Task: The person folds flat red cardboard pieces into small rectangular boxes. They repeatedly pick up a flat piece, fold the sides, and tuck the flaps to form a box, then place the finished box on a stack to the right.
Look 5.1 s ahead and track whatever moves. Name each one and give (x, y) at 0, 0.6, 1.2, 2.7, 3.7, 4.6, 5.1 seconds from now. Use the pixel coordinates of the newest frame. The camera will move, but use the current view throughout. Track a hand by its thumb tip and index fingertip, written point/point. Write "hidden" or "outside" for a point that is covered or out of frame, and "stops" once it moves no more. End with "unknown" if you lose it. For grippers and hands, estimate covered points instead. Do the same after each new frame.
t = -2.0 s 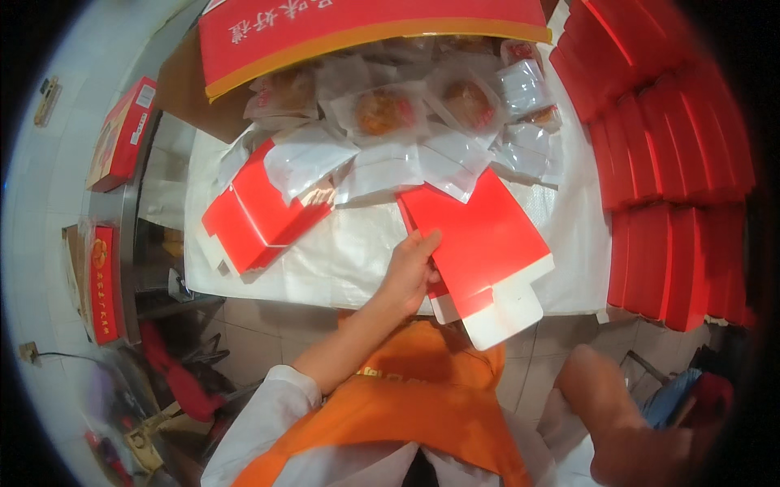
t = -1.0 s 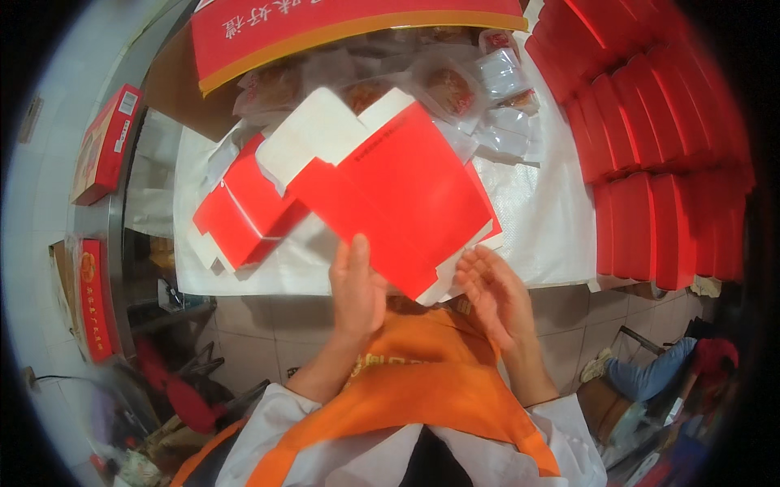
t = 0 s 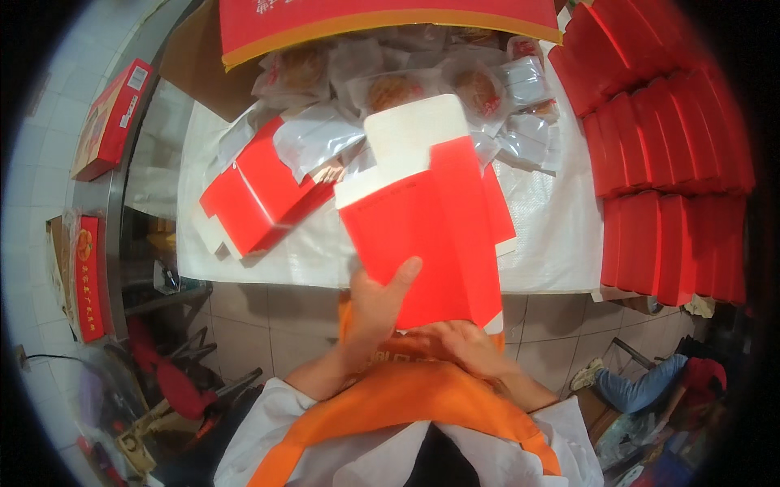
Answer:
red cardboard box: (423, 237) (434, 310) (435, 298) (374, 214) (406, 218) (435, 311) (431, 315)
mooncake in clear wrapper: (477, 89) (477, 89) (477, 89) (491, 71) hidden hidden hidden
left hand: (417, 267)/(408, 247) (428, 309)/(414, 263) (429, 288)/(417, 263) (305, 228)/(297, 214) (339, 230)/(337, 215) (416, 293)/(413, 276) (423, 287)/(417, 269)
right hand: (432, 341)/(419, 327) (461, 295)/(452, 284) (452, 281)/(462, 260) (484, 91)/(501, 68) (487, 227)/(481, 214) (464, 291)/(471, 298) (457, 283)/(466, 266)

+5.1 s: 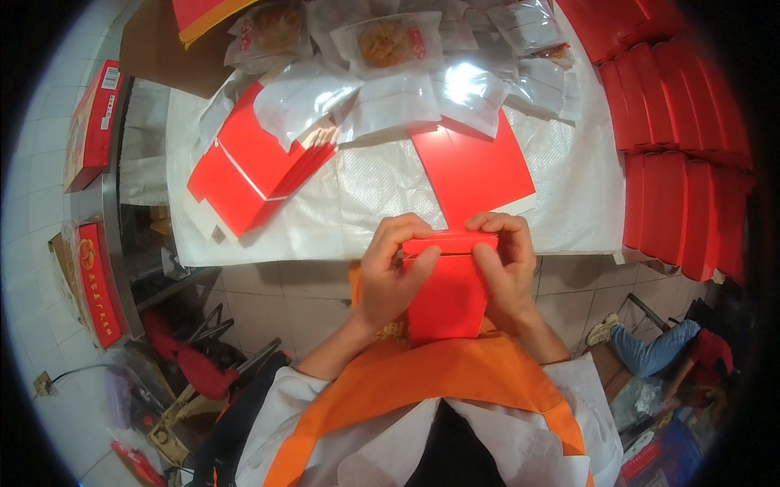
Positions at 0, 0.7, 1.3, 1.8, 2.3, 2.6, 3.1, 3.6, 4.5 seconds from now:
red cardboard box: (447, 286) (449, 287) (692, 255) hidden hidden hidden hidden hidden hidden
red cardboard box: (473, 173) (473, 173) (473, 173) (473, 173) (473, 173) (473, 173) (473, 173) (476, 176) (491, 165)
left hand: (437, 255)/(429, 236) (433, 256)/(430, 249) (453, 204)/(464, 197) (422, 204)/(423, 185) (437, 195)/(420, 170) (443, 183)/(432, 163) (450, 206)/(430, 181) (445, 160)/(436, 154) (453, 175)/(442, 163)
right hand: (475, 249)/(485, 230) (482, 256)/(483, 257) (705, 320)/(704, 300) (671, 279)/(675, 267) (466, 222)/(474, 188) (471, 220)/(474, 194) (476, 216)/(477, 197) (509, 222)/(501, 211) (524, 180)/(506, 179)

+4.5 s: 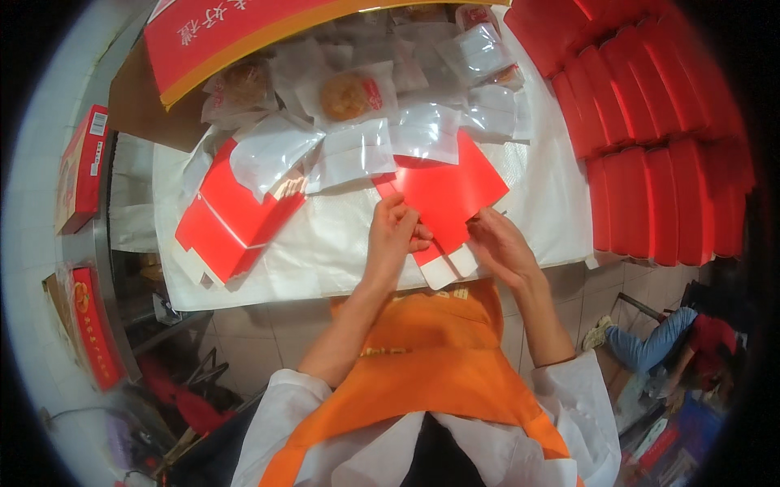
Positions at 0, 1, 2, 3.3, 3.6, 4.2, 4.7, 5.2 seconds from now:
red cardboard box: (451, 195) (422, 238) (566, 197) (420, 305) (416, 304) (418, 301) (423, 299) (377, 283)
flat red cardboard box blank: (420, 250) (475, 209) (462, 213) (462, 199) stops
left hand: (414, 210)/(405, 199) (423, 256)/(394, 220) (444, 251)/(424, 227) (403, 303)/(388, 264) (396, 285)/(380, 268) (401, 277)/(400, 264) (406, 291)/(407, 270) (321, 266)/(302, 221)
right hand: (482, 205)/(465, 207) (436, 297)/(424, 294) (555, 248)/(530, 220) (441, 289)/(433, 266) (439, 269)/(450, 245) (441, 264)/(436, 254) (453, 253)/(443, 257) outside

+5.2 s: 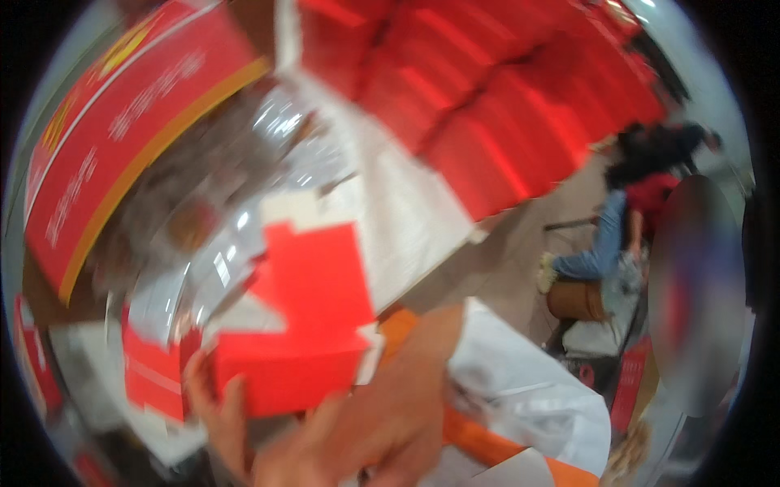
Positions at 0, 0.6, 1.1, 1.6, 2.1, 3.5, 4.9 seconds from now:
red cardboard box: (290, 369) (281, 335) (273, 323) (263, 315) (264, 310) (337, 380) (351, 380)
mooncake in clear wrapper: (317, 162) (317, 162) (329, 157) (340, 152) (346, 225) hidden hidden
left hand: (235, 377)/(206, 348) (239, 351)/(224, 334) (210, 360)/(211, 347) (212, 346)/(214, 332) (216, 348)/(215, 335) (319, 374)/(306, 358) (321, 356)/(322, 355)
right hand: outside outside (288, 201)/(280, 188) (360, 129)/(353, 129) (367, 187)/(352, 184) (347, 357)/(354, 355) (359, 358)/(355, 332)

